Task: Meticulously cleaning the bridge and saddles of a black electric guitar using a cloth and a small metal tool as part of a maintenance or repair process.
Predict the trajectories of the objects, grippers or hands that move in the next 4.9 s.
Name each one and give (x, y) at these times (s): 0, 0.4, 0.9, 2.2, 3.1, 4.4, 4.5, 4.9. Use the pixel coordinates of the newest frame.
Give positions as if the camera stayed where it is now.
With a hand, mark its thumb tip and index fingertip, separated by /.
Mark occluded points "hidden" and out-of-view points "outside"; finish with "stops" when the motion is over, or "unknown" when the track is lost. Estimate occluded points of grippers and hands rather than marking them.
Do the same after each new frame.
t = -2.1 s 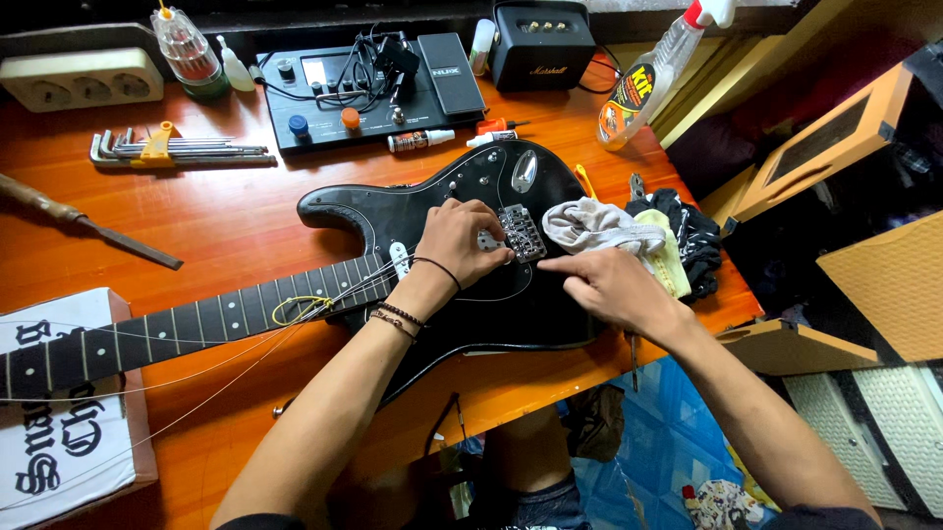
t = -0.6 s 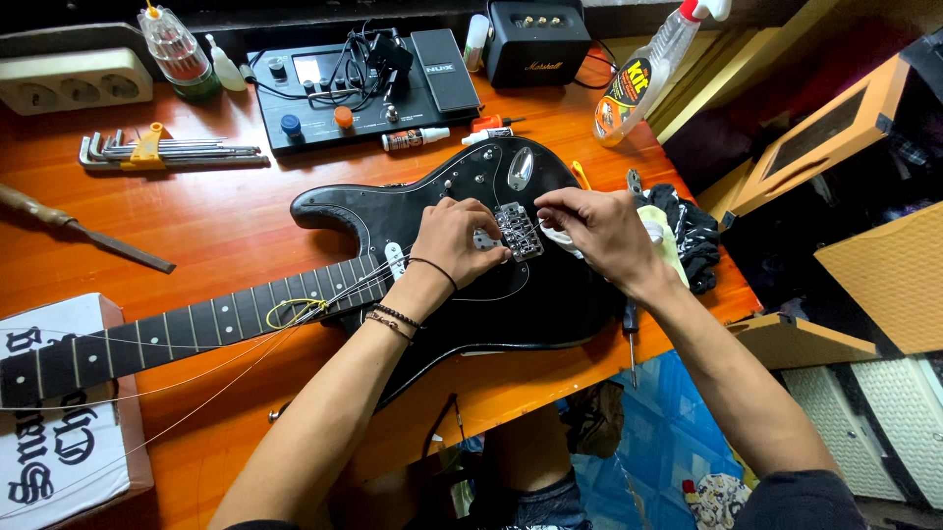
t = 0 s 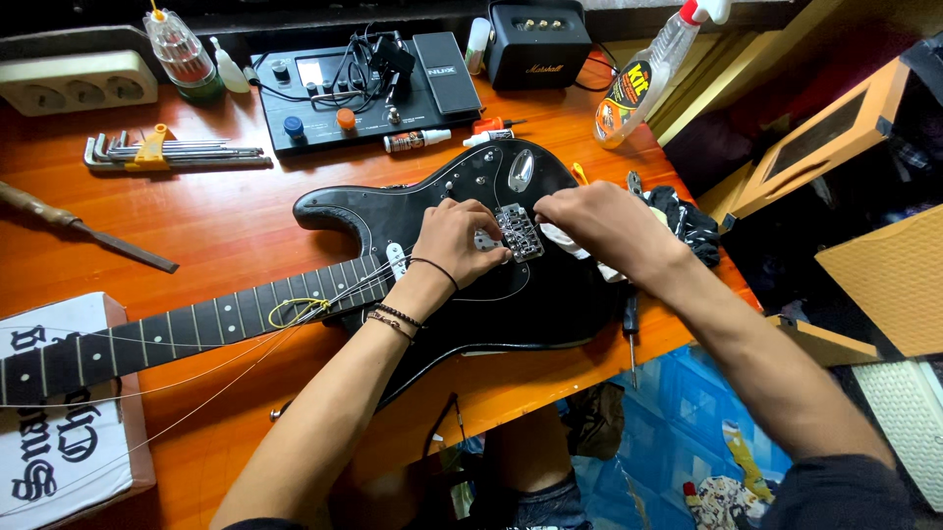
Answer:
right hand: (565, 210)/(541, 210) (530, 216)/(530, 235) (549, 219)/(547, 224) (546, 207)/(541, 202) (547, 207)/(537, 213) (558, 209)/(542, 209) (555, 210)/(544, 208) (558, 204)/(544, 185)

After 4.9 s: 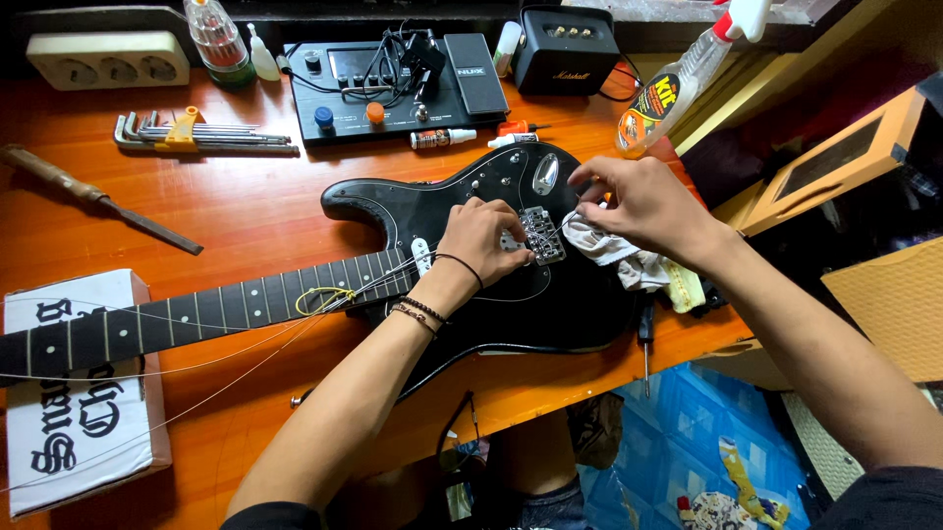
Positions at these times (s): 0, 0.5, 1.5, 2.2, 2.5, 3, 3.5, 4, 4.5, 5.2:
right hand: (586, 208)/(572, 189) (581, 214)/(574, 213) (597, 205)/(581, 215) (582, 209)/(575, 207) (579, 206)/(571, 194) (584, 209)/(573, 215) (584, 217)/(576, 216) (588, 210)/(571, 217) (579, 209)/(565, 212) (572, 217)/(563, 221)

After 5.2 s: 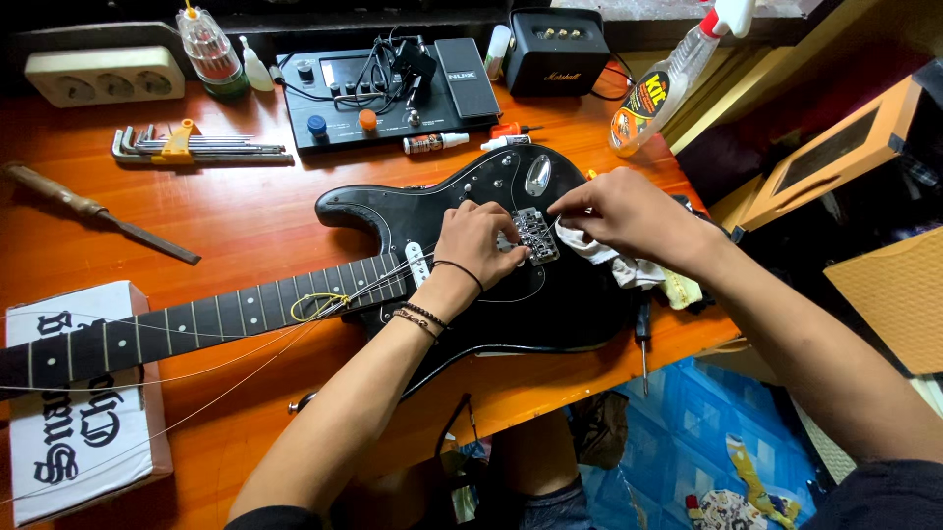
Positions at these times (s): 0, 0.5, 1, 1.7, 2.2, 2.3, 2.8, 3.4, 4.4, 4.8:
small thin metal hex key: (548, 228) (551, 229) (550, 227) (551, 229) (549, 228) (550, 228) (551, 229) (592, 285) (575, 306) (583, 313)
right hand: (563, 217)/(554, 221) (566, 235)/(554, 205) (571, 214)/(560, 215) (590, 218)/(565, 218) (563, 207)/(566, 204) (568, 207)/(570, 216) (569, 200)/(555, 204) (575, 233)/(551, 232) (565, 270)/(535, 257) (579, 278)/(545, 256)

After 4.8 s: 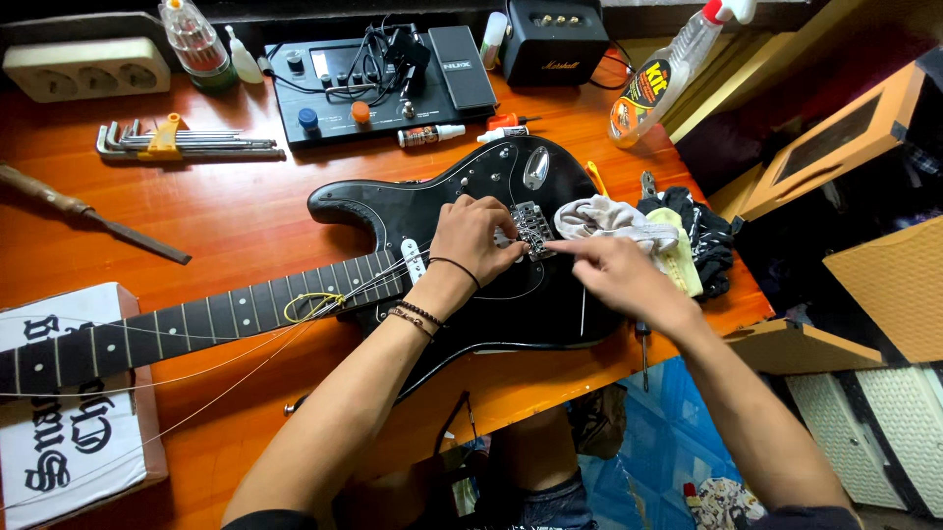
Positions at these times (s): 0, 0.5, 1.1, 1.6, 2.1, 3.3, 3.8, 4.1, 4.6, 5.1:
small thin metal hex key: (584, 311) (576, 336) (578, 333) (584, 336) (587, 334) (601, 320) (597, 326) (589, 330) (599, 343) hidden
left hand: (523, 248)/(512, 243) (523, 248)/(511, 242) (524, 247)/(512, 241) (522, 248)/(512, 242) (530, 245)/(512, 241) (525, 242)/(512, 243) (522, 233)/(515, 234) (521, 232)/(515, 230) (523, 232)/(516, 231) (500, 224)/(505, 209)
right hand: (579, 275)/(545, 253) (573, 291)/(536, 261) (575, 287)/(542, 256) (576, 288)/(542, 257) (577, 290)/(543, 256) (597, 269)/(585, 262) (590, 279)/(577, 271) (574, 283)/(550, 251) (569, 295)/(541, 251) (606, 309)/(579, 278)

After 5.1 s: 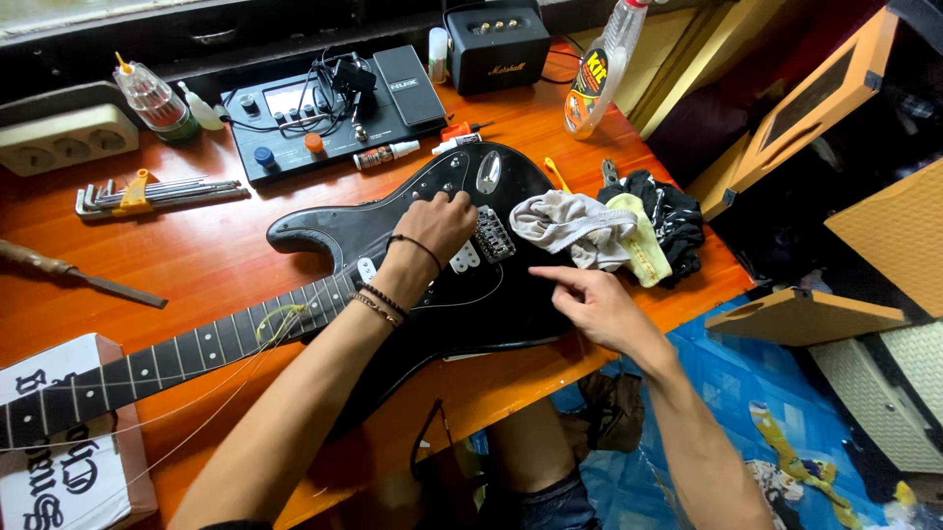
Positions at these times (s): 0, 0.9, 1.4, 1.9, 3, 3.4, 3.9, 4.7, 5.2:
bunch of loose guitar strings with yellow tie: (283, 321) (275, 266) (273, 262) (273, 267) (271, 263) (261, 280) (261, 280) (261, 284) (258, 291)
left hand: (460, 231)/(461, 216) (474, 218)/(475, 211) (472, 216)/(476, 207) (472, 221)/(473, 217) (443, 216)/(440, 220) (434, 229)/(429, 239) (432, 225)/(416, 241) (433, 231)/(424, 247) (426, 236)/(427, 245)
right hand: (560, 302)/(532, 274) (508, 282)/(477, 250) (499, 277)/(475, 237) (525, 299)/(495, 258) (522, 249)/(506, 226) (518, 262)/(482, 217) (519, 250)/(479, 213) stops

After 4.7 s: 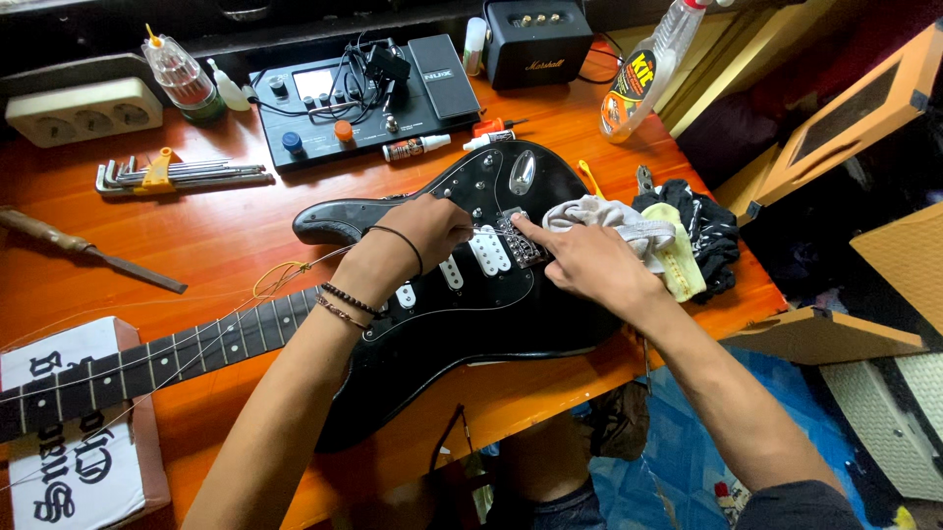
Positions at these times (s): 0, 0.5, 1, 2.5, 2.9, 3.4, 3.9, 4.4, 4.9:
bunch of loose guitar strings with yellow tie: (286, 275) (282, 283) (285, 291) (286, 301) (286, 310) stops
left hand: (466, 231)/(455, 247) (460, 237)/(459, 245) (461, 240)/(467, 244) (462, 242)/(480, 227) (465, 252)/(478, 233) stops
right hand: (560, 261)/(517, 218) (558, 257)/(519, 220) (555, 246)/(537, 221) (513, 214)/(512, 215) (514, 216)/(513, 215) (512, 215)/(511, 217) (512, 217)/(510, 222) (513, 226)/(507, 221) (545, 257)/(536, 250)

